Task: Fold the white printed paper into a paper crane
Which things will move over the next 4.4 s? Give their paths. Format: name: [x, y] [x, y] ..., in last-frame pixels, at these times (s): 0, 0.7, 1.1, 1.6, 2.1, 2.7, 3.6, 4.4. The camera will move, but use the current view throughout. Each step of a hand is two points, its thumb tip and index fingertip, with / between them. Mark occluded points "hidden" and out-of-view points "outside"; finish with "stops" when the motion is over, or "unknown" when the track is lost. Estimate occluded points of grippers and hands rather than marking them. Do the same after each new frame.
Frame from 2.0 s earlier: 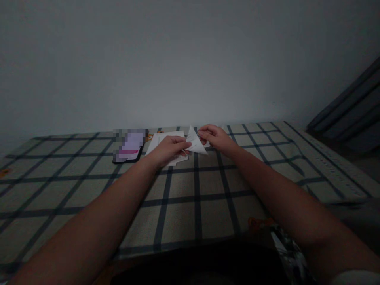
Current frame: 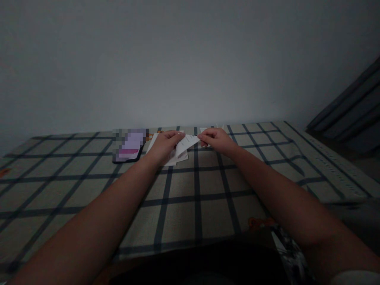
white printed paper: [186, 144] [191, 150] [192, 152] [194, 150] [198, 148] [199, 140] [190, 140] [191, 136]
left hand: [186, 135]/[186, 138] [191, 140]/[190, 143] [191, 142]/[190, 145] [194, 144]/[191, 149] [193, 145]/[191, 150] [186, 135]/[183, 142] [187, 136]/[183, 142] [188, 138]/[190, 135]
right hand: [198, 137]/[201, 144] [196, 143]/[198, 145] [195, 145]/[196, 146] [195, 143]/[197, 145] [196, 139]/[199, 143] [201, 131]/[205, 137] [198, 140]/[193, 131] [199, 132]/[198, 139]

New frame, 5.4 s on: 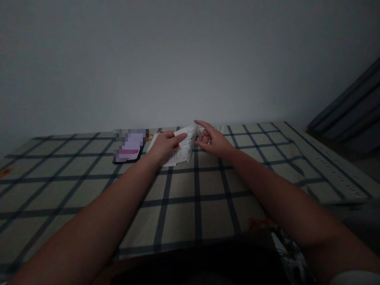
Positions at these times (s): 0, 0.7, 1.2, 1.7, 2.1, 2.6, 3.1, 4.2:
white printed paper: [188, 141] [189, 136] [187, 131] [191, 129] [191, 128] [191, 129] [191, 134] [191, 150]
left hand: [187, 135]/[184, 139] [179, 128]/[180, 132] [177, 125]/[178, 130] [182, 139]/[173, 115] [186, 138]/[186, 137] [188, 136]/[187, 133] [186, 136]/[177, 121] [195, 144]/[193, 146]
right hand: [196, 144]/[195, 125] [205, 143]/[204, 140] [199, 133]/[201, 137] [202, 128]/[207, 135] [202, 128]/[208, 135] [202, 127]/[209, 132] [201, 132]/[205, 121] [196, 137]/[198, 138]

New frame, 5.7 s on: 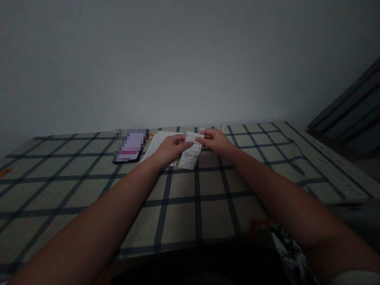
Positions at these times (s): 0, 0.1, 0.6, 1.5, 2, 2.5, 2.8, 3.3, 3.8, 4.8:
white printed paper: [191, 150] [191, 150] [189, 146] [188, 142] [188, 143] stops

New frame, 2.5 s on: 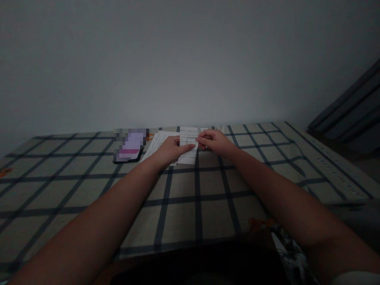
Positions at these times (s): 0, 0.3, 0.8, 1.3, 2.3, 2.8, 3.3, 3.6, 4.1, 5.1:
right hand: [195, 140]/[198, 143] [195, 140]/[198, 144] [196, 140]/[198, 144] [195, 141]/[197, 144] [195, 143]/[197, 142] [198, 139]/[199, 138] [199, 135]/[199, 136] [198, 134]/[199, 135] [195, 141]/[197, 143] [195, 143]/[197, 145]

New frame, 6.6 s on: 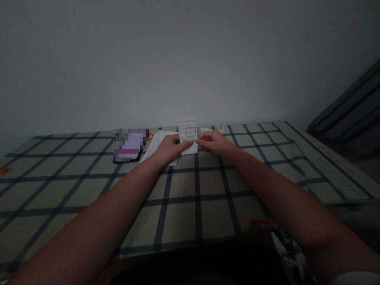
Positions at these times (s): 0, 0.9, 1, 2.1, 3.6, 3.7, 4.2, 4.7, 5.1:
white printed paper: [188, 136] [186, 135] [186, 135] [182, 139] [180, 138] [180, 138] [183, 139] [188, 137] [188, 137]
left hand: [194, 143]/[194, 140] [193, 142]/[193, 140] [193, 142]/[193, 140] [192, 139]/[190, 137] [190, 136]/[188, 133] [191, 136]/[189, 134] [192, 138]/[192, 137] [180, 125]/[194, 138] [194, 143]/[192, 150]
right hand: [196, 142]/[199, 146] [195, 145]/[198, 149] [195, 145]/[199, 150] [193, 150]/[196, 154] [195, 145]/[195, 144] [196, 146]/[193, 142] [194, 150]/[191, 147] [195, 140]/[197, 144] [195, 139]/[199, 143]

